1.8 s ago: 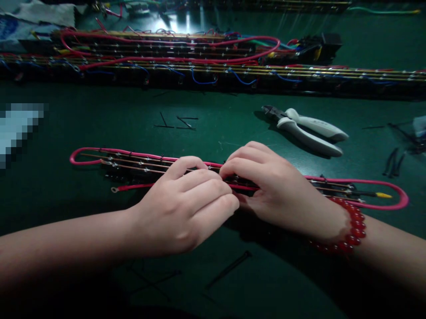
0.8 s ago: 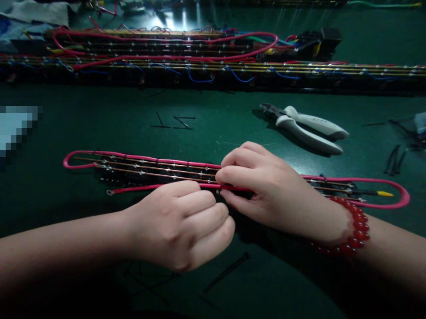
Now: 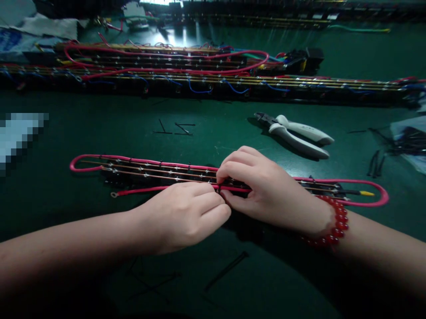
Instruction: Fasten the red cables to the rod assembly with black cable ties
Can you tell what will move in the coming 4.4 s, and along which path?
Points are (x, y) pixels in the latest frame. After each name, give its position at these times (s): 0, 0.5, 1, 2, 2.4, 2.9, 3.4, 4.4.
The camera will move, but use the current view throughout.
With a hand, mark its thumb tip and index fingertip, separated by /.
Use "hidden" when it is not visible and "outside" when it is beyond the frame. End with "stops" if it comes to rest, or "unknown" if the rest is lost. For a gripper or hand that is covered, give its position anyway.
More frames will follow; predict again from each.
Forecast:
white-handled cutting pliers: (293, 134) (286, 128) (295, 122) hidden (319, 215) (332, 257) (338, 265) hidden
black cable tie: (219, 189) (238, 193) stops
right hand: (222, 184)/(219, 184) (275, 143)/(281, 137) (290, 135)/(294, 127) unknown

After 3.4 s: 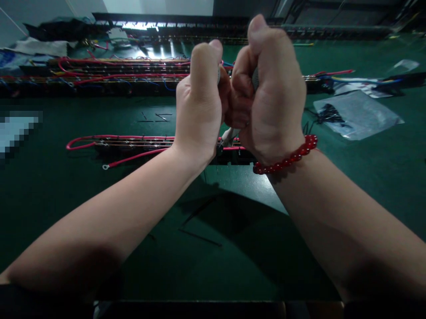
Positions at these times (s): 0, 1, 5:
white-handled cutting pliers: (226, 135) (232, 127) (236, 175)
black cable tie: (215, 166) (215, 166) (222, 177)
left hand: (223, 36)/(218, 92) outside/(195, 85) (207, 163)/(197, 178)
right hand: (251, 5)/(252, 87) outside/(308, 61) (257, 187)/(256, 211)

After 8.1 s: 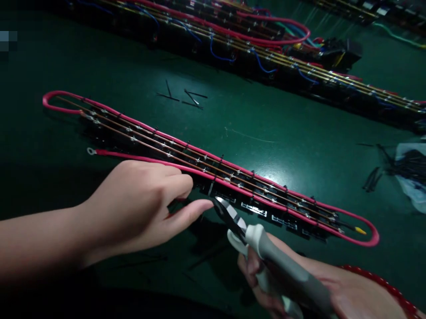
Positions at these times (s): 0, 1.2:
left hand: (200, 197)/(173, 204) (198, 193)/(196, 207)

